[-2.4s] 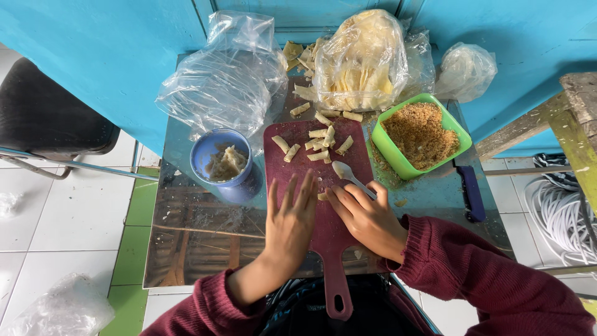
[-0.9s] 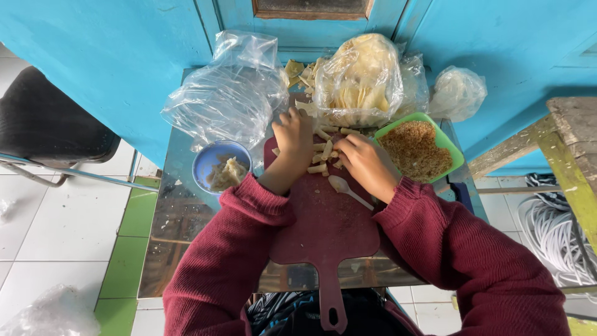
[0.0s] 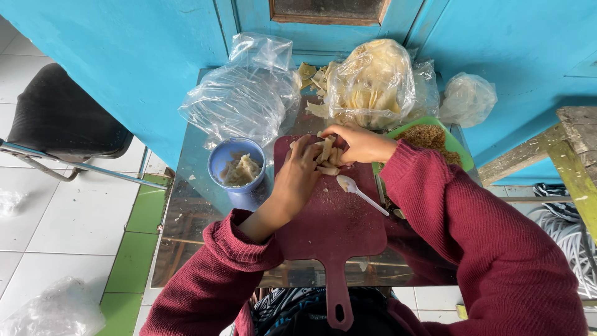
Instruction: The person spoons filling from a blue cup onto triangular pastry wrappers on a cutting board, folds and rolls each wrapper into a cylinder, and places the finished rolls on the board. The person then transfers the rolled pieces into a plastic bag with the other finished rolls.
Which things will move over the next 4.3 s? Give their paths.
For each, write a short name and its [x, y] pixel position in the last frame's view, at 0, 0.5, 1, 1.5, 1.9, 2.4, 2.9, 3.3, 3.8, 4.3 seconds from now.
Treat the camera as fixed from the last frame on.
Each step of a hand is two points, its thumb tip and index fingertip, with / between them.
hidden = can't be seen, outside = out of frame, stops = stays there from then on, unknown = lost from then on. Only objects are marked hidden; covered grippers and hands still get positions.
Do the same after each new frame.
bunch of small pastry rolls: [326, 154] [326, 155] [331, 150] [326, 153] [326, 152] [326, 147] [293, 116] [200, 115] [246, 84] [261, 85]
left hand: [319, 175]/[317, 145] [332, 187]/[309, 137] [333, 164]/[327, 129] [326, 171]/[288, 131] [336, 167]/[308, 128] [347, 152]/[318, 128] [308, 141]/[304, 124] [228, 143]/[226, 128] [272, 117]/[276, 105] [257, 64]/[273, 65]
right hand: [333, 165]/[310, 130] [358, 126]/[350, 130] [347, 127]/[328, 118] [335, 142]/[339, 131] [328, 153]/[322, 132] [324, 152]/[316, 136] [299, 129]/[287, 105] [185, 134]/[177, 105] [228, 94]/[223, 71] [258, 67]/[237, 48]

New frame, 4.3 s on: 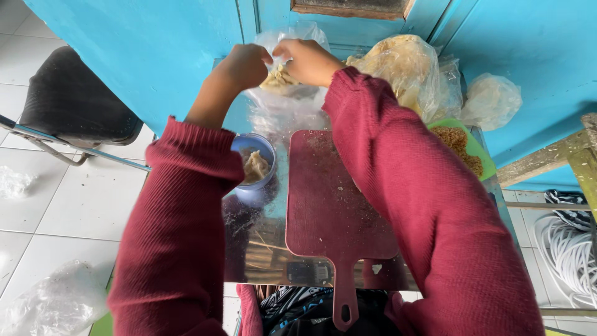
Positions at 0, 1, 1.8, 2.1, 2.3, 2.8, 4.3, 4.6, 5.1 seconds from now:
bunch of small pastry rolls: [276, 78] [274, 95] stops
blue cup of filling: [254, 168] [387, 209] [503, 225] stops
left hand: [274, 56]/[289, 58] [367, 252]/[365, 176] [387, 177]/[396, 158] [350, 113]/[363, 106] [362, 130]/[372, 124] [345, 139]/[357, 130] [336, 171]/[339, 166] [334, 174]/[336, 164] [343, 182]/[336, 162]
right hand: [275, 59]/[254, 38] [488, 194]/[486, 168] [505, 188]/[498, 182] [395, 105]/[383, 105] [396, 100]/[368, 89] [397, 104]/[400, 79] [356, 178]/[360, 159] [357, 185]/[357, 173] [354, 178]/[354, 171]

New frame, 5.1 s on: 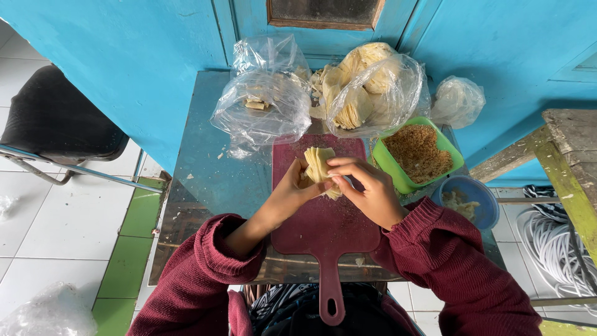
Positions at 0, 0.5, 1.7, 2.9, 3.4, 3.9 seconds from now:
stack of pastry wrappers: [321, 170] [323, 177] [307, 163] [307, 170] [328, 170] [350, 144]
pale scrap of pastry wrapper: hidden [342, 171] [323, 58] [323, 76] stops
left hand: [327, 183]/[320, 165] [322, 183]/[319, 163] [296, 154]/[303, 149] [299, 160]/[307, 150] [310, 187]/[322, 161] [319, 184]/[320, 155]
right hand: [337, 179]/[336, 172] [343, 171]/[344, 159] [335, 115]/[360, 65] [329, 215]/[333, 203] [336, 167]/[332, 155] [362, 144]/[354, 126]

